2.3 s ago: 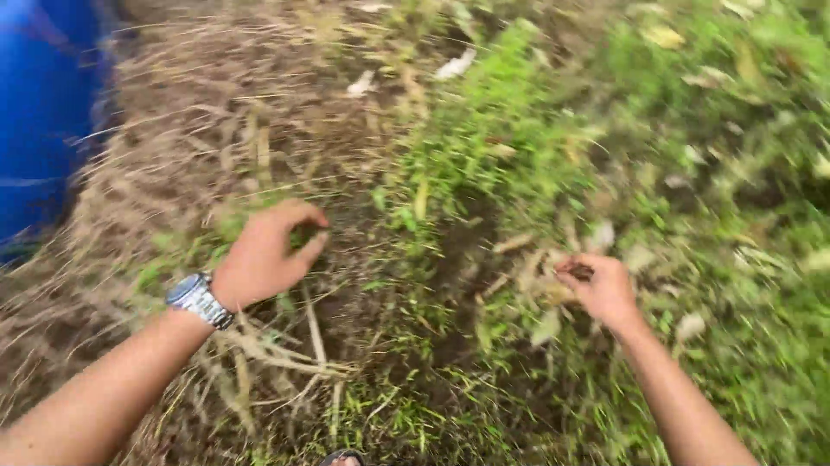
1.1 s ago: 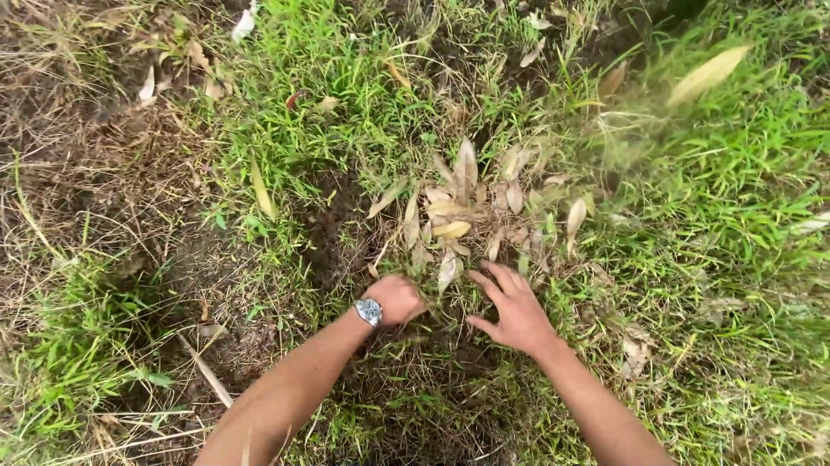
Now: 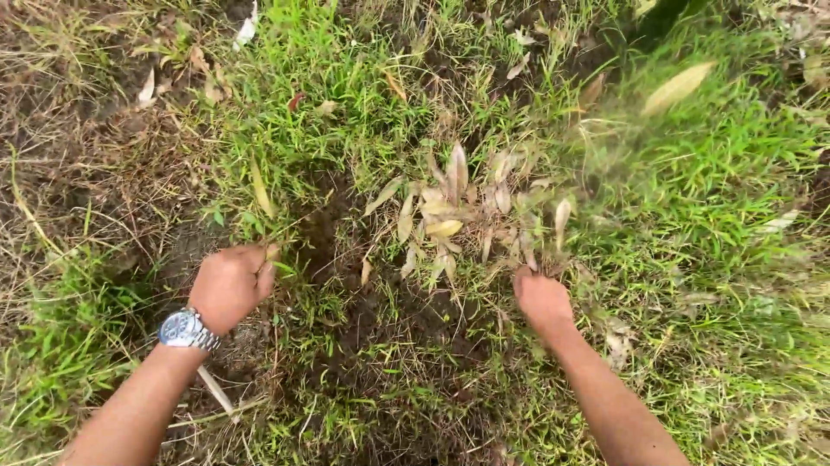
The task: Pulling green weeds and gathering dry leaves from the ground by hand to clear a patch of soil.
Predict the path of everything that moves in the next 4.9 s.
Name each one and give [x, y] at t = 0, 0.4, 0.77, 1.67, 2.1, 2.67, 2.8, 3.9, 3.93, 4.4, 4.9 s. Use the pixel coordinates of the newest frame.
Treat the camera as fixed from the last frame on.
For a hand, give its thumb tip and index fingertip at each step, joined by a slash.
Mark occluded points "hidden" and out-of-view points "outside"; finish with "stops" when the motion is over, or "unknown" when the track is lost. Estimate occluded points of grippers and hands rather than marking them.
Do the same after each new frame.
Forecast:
bunch of dry leaves and grass: [527, 254] [516, 295] [561, 263] [486, 252] [496, 214] [462, 223] [462, 229] [547, 310] [549, 312] [570, 343] [547, 331]
small dry leaf with grass bits: [270, 254] [312, 268] [386, 243] [338, 266] [338, 260] [352, 257] [354, 249] hidden hidden hidden hidden
small clump of green weeds: [389, 140] [389, 140] [389, 140] [389, 140] [389, 140] [389, 140] [389, 140] [389, 140] [389, 140] [385, 119] [374, 128]
left hand: [279, 260]/[269, 276] [318, 266]/[308, 279] [394, 242]/[388, 241] [343, 266]/[336, 275] [342, 261]/[337, 271] [356, 258]/[351, 260] [359, 249]/[352, 249] [433, 150]/[379, 122] [436, 153]/[377, 119] [392, 135]/[388, 138] [375, 126]/[370, 124]
right hand: [518, 287]/[526, 288] [517, 318]/[520, 338] [576, 281]/[574, 285] [510, 266]/[509, 261] [483, 235]/[494, 208] [481, 256]/[486, 250] [487, 267]/[487, 259] [566, 333]/[569, 316] [568, 337]/[573, 318] [582, 370]/[587, 348] [561, 351]/[564, 331]

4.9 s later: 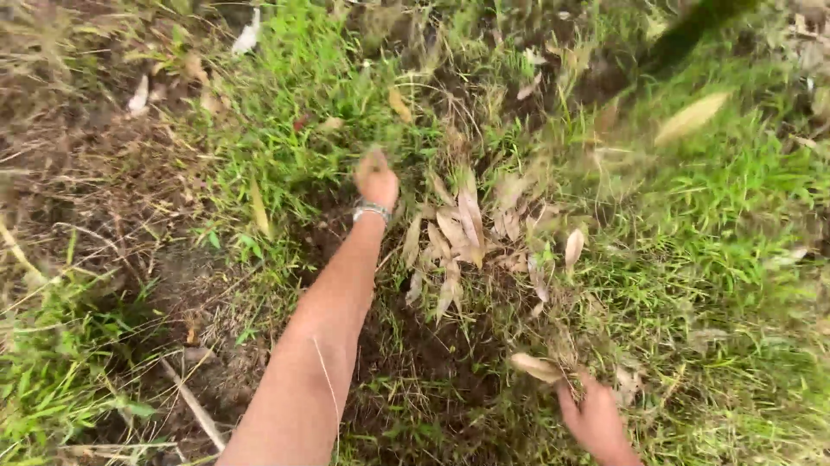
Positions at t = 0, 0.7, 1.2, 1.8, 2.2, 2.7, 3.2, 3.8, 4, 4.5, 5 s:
bunch of dry leaves and grass: [551, 364] [564, 381] [559, 354] [370, 275] outside hidden hidden hidden hidden hidden hidden
small clump of green weeds: [373, 145] [358, 145] [352, 163] [62, 339] outside [44, 374] [44, 374] hidden hidden hidden hidden
left hand: [376, 146]/[370, 142] [367, 138]/[372, 149] [353, 191]/[361, 181] outside outside outside [46, 414]/[6, 399] [76, 388]/[7, 439] [65, 356]/[53, 330] [322, 344]/[319, 321] [524, 171]/[512, 166]
right hand: [564, 383]/[567, 360] [568, 401]/[582, 379] [565, 375]/[561, 362] [376, 296]/[380, 267] outside [143, 360]/[119, 359] [370, 264]/[360, 255] [628, 377]/[618, 355] [609, 392]/[612, 364] [638, 241]/[634, 259] [561, 181]/[593, 119]

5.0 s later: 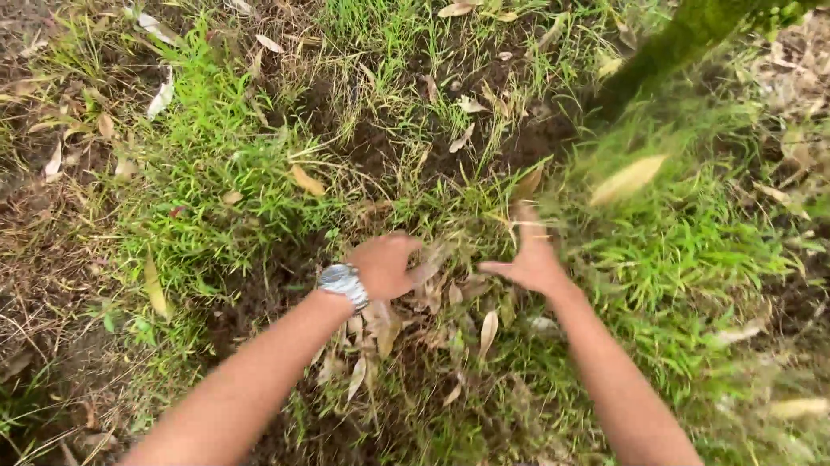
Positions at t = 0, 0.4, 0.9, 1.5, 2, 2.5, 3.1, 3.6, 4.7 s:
bunch of grassy weeds with soil: [499, 214] [436, 215] [469, 229] [647, 302] [468, 203] [428, 192] [403, 202] [563, 168] [405, 285]
large bunch of green weeds: [253, 207] [253, 207] [253, 207] [253, 207] [253, 207] [253, 207] [253, 207] [253, 207] [297, 163]
left hand: [425, 271]/[421, 258] [426, 268]/[423, 246] [438, 272]/[428, 241] [394, 231]/[325, 201] [386, 197]/[399, 208] [341, 231]/[355, 233] [242, 331]/[264, 363] [247, 296]/[274, 316] [311, 172]/[317, 179]
right hand: [475, 273]/[514, 202] [429, 217]/[428, 213] [478, 201]/[478, 219] [685, 247]/[694, 274] [445, 199]/[446, 190] [429, 210]/[430, 196] [418, 224]/[411, 224] [530, 162]/[539, 158] [374, 280]/[373, 269]

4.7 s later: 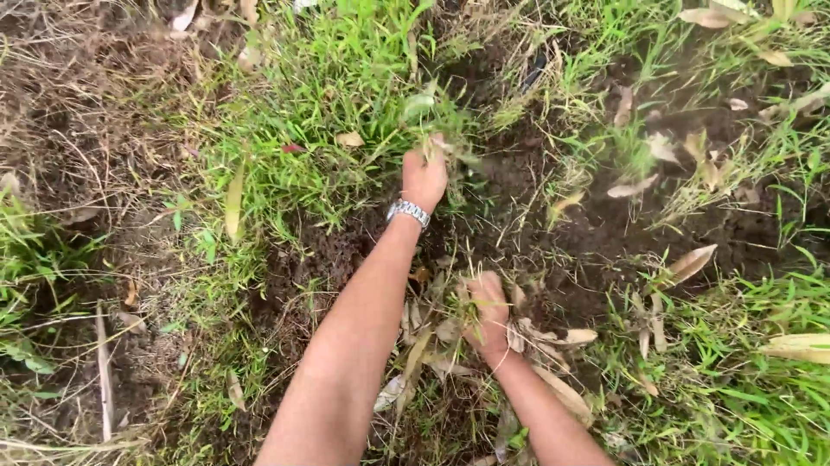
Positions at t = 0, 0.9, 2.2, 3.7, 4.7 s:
large bunch of green weeds: [428, 127] [327, 168] [340, 134] [304, 125] [261, 163]
left hand: [441, 148]/[441, 156] [373, 205]/[332, 172] [348, 144]/[337, 150] [342, 166]/[318, 143] [268, 178]/[283, 190]
right hand: [454, 302]/[454, 284] [450, 328]/[455, 284] [453, 291]/[455, 287] [452, 306]/[454, 294] [458, 323]/[463, 282]

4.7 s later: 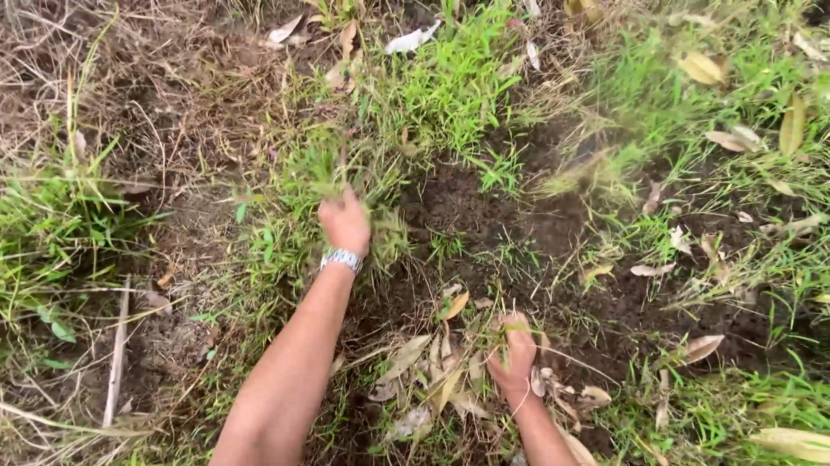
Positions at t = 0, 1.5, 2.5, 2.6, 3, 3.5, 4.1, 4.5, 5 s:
bunch of grassy weeds with soil: [501, 337] [495, 336] [481, 248] [397, 220] outside hidden hidden hidden hidden
large bunch of green weeds: [337, 175] [307, 211] [130, 324] [10, 290] outside outside outside stops
left hand: [345, 190]/[356, 204] [320, 230]/[295, 241] [90, 373]/[87, 360] outside outside outside [329, 300]/[326, 238] [367, 222]/[362, 164] [340, 192]/[325, 188]
right hand: [490, 361]/[493, 322] [493, 344]/[496, 322] [452, 297]/[465, 279] [383, 259]/[405, 235] outside [210, 303]/[219, 245] [431, 374]/[440, 327] [421, 392]/[428, 346] [439, 398]/[447, 359]

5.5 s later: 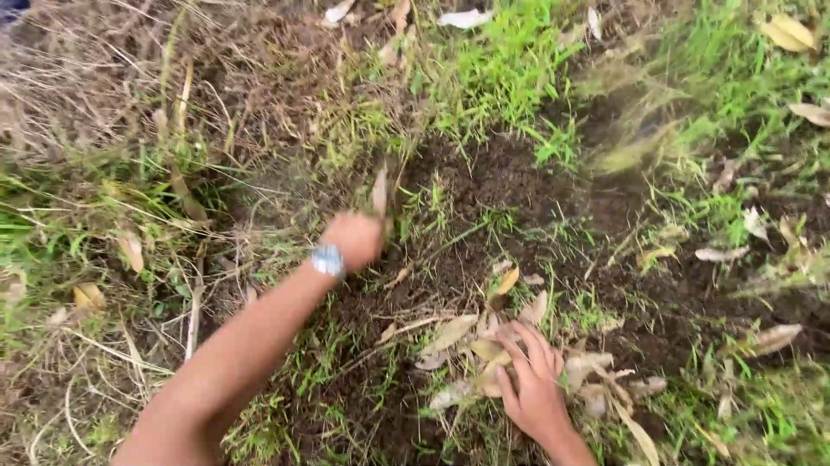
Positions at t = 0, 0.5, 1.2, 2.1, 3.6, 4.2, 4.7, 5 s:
brown dry leaf with grass: [380, 192] [377, 264] [391, 238] [25, 172] hidden hidden hidden hidden
left hand: [387, 241]/[379, 251] [374, 286]/[354, 281] [377, 262]/[367, 270] [18, 208]/outside [330, 153]/[340, 157] [358, 71]/[348, 76] [412, 128]/[405, 86] [466, 123]/[452, 88]
right hand: [499, 375]/[499, 339] [488, 371]/[490, 335] [492, 384]/[494, 350] [455, 339]/[455, 303] outside [590, 226]/[614, 209] [473, 129]/[518, 56] [484, 101]/[491, 75]

